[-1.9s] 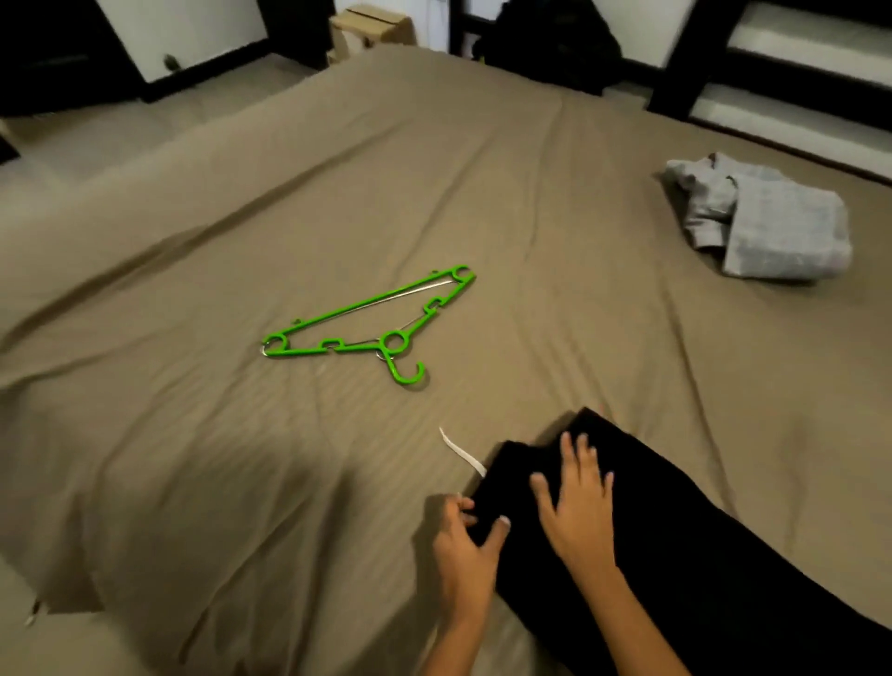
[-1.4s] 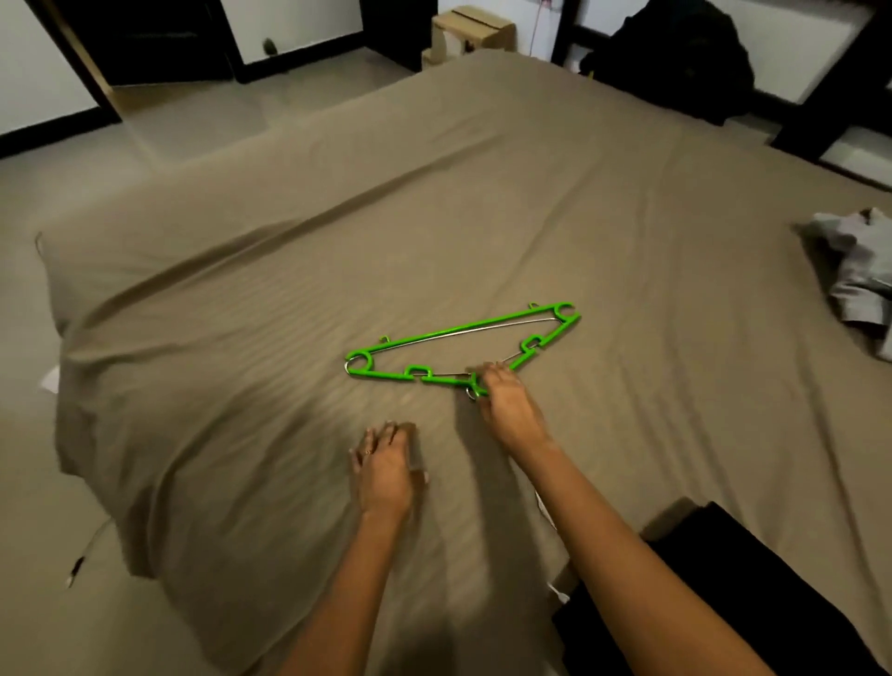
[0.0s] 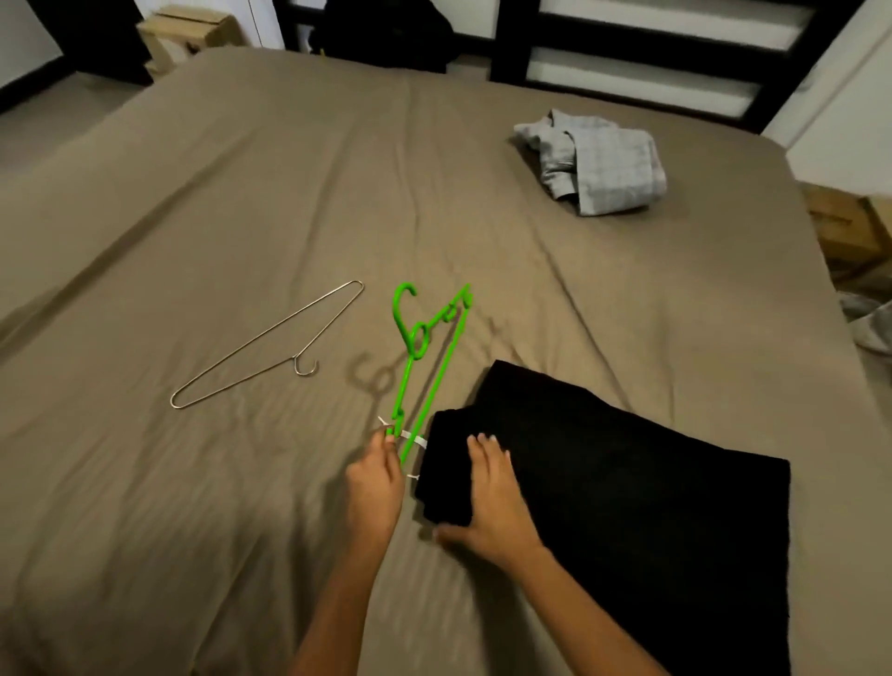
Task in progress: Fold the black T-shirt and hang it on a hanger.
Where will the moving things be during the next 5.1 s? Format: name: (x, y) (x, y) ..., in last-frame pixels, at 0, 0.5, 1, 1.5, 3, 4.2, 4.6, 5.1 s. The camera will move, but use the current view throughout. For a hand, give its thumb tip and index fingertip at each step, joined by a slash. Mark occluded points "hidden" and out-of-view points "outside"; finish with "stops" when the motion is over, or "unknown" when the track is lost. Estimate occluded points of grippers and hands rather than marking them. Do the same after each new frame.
black garment with white drawstring: (627, 509) (653, 514) (652, 516) (704, 528) (609, 512) hidden hidden hidden
green plastic hanger: (426, 355) (430, 372) (507, 369) (675, 422) (820, 537) hidden hidden hidden
left hand: (389, 432)/(389, 424) (405, 456)/(407, 442) (485, 444)/(493, 444) (630, 508)/(641, 475) (442, 422)/(419, 428) unknown
right hand: (432, 516)/(475, 433) (489, 486)/(491, 445) (692, 465)/(634, 447) (631, 424)/(568, 451) (805, 582)/(803, 586) unknown

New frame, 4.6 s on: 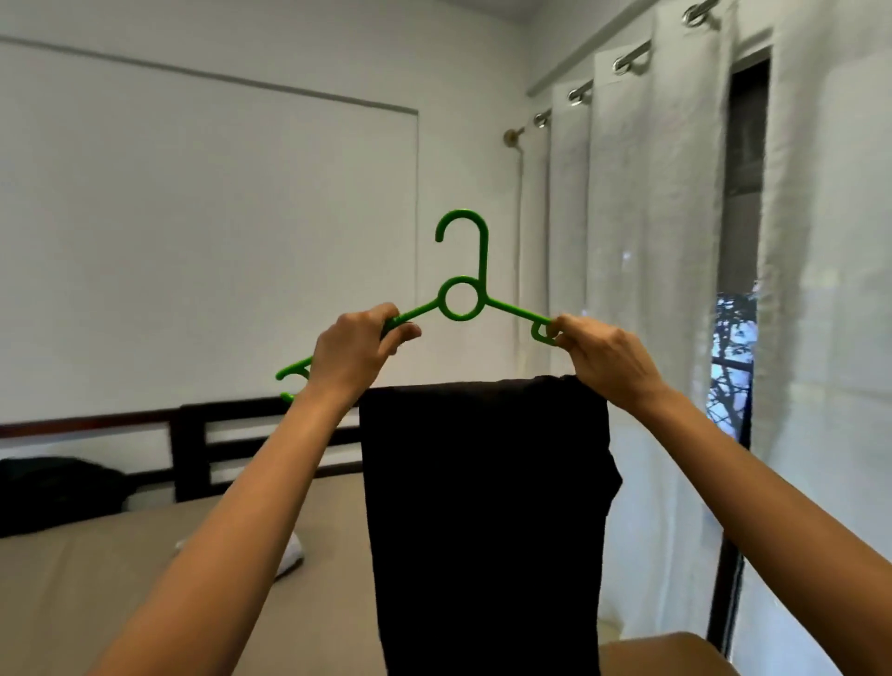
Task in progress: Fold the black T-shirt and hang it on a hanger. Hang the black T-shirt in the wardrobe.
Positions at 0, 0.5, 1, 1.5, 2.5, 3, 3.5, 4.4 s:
black garment with white drawstring: (488, 523) (791, 532) hidden hidden hidden hidden hidden hidden
green plastic hanger: (461, 315) (813, 274) hidden hidden hidden hidden hidden hidden
left hand: (418, 323)/(396, 334) (708, 283)/(660, 294) unknown
right hand: (558, 334)/(551, 331) outside unknown

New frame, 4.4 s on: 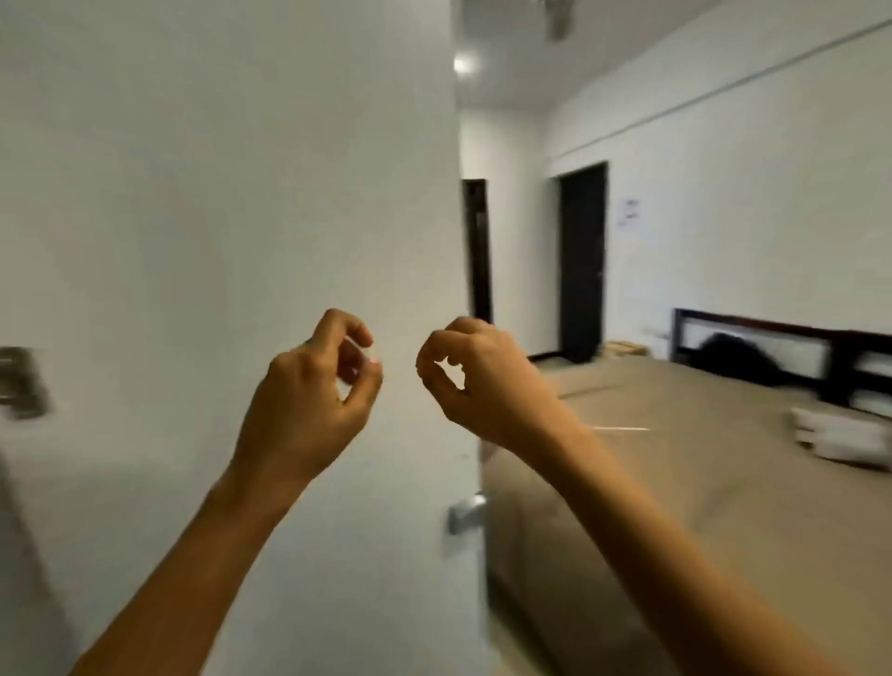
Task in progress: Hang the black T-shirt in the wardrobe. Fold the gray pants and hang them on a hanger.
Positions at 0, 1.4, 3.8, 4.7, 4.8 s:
gray plaid pants: (843, 436) (843, 436) hidden (736, 505) (740, 516)
left hand: (376, 357)/(364, 346) (779, 457)/(770, 462) unknown
right hand: (423, 361)/(417, 361) (839, 476)/(842, 480) unknown

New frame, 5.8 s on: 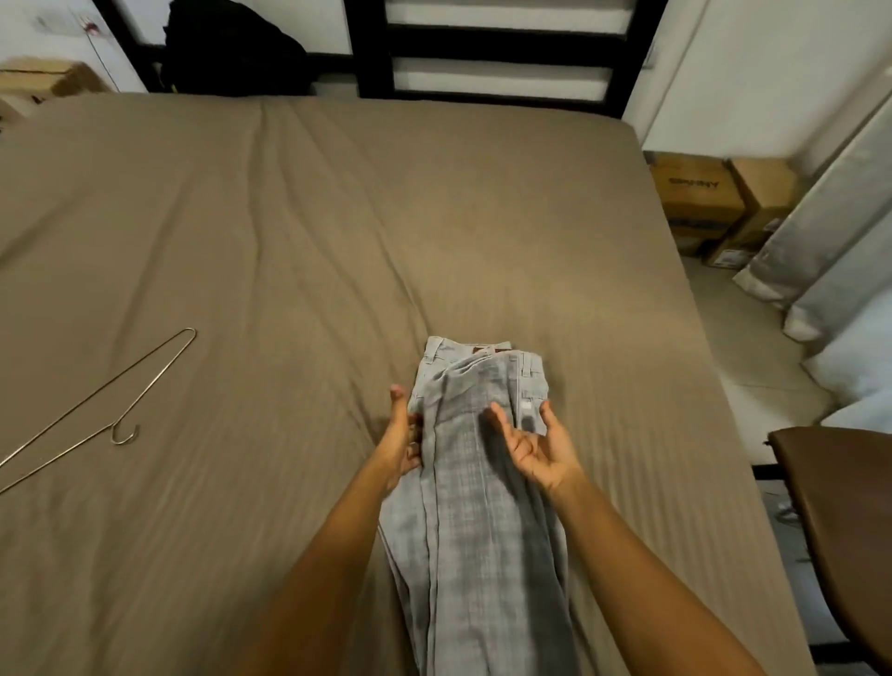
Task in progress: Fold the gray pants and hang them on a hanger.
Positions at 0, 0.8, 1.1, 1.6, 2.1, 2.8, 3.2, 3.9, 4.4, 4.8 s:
gray plaid pants: (477, 509) (486, 519) (472, 503) (431, 515) (460, 515) (507, 532) (504, 531) (514, 528) (391, 475) (391, 475)
left hand: (397, 381)/(440, 414) (459, 435)/(443, 430) (405, 437)/(394, 432) (300, 588)/(328, 583) (341, 566)/(354, 552) (398, 526)/(365, 514) (385, 479)/(372, 476) (371, 508)/(339, 490) (320, 552)/(313, 520) (125, 583)/(93, 546)
right hand: (528, 399)/(493, 413) (508, 663)/(526, 584) (559, 553)/(560, 513) (456, 523)/(461, 480) (610, 496)/(625, 502) (460, 547)/(462, 494) (469, 528)/(472, 478) (488, 643)/(474, 605) (331, 557)/(355, 499) (191, 514)/(185, 470)

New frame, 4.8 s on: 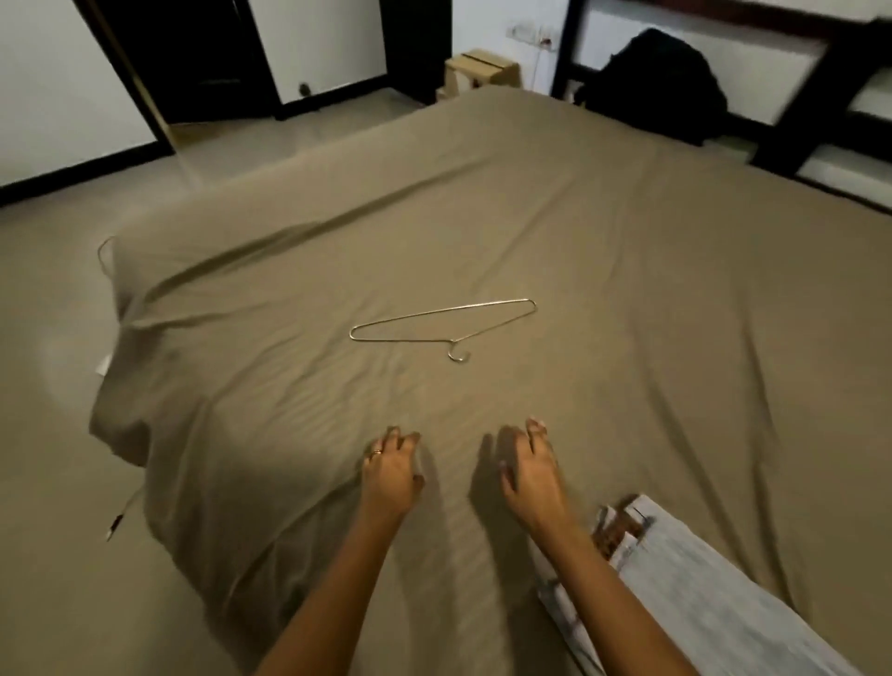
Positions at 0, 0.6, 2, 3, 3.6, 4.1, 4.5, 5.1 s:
metal wire hanger: (449, 326) (449, 356) (711, 502) outside outside outside hidden hidden
gray plaid pants: (697, 606) (697, 606) outside outside outside outside outside hidden
left hand: (422, 470)/(416, 425) (401, 458)/(396, 418) (650, 590)/(647, 562) (780, 668)/(755, 661) (658, 590)/(651, 596) outside/(765, 672) outside unknown
right hand: (507, 461)/(515, 421) (447, 365)/(443, 361) (785, 662)/(764, 641) outside outside outside unknown

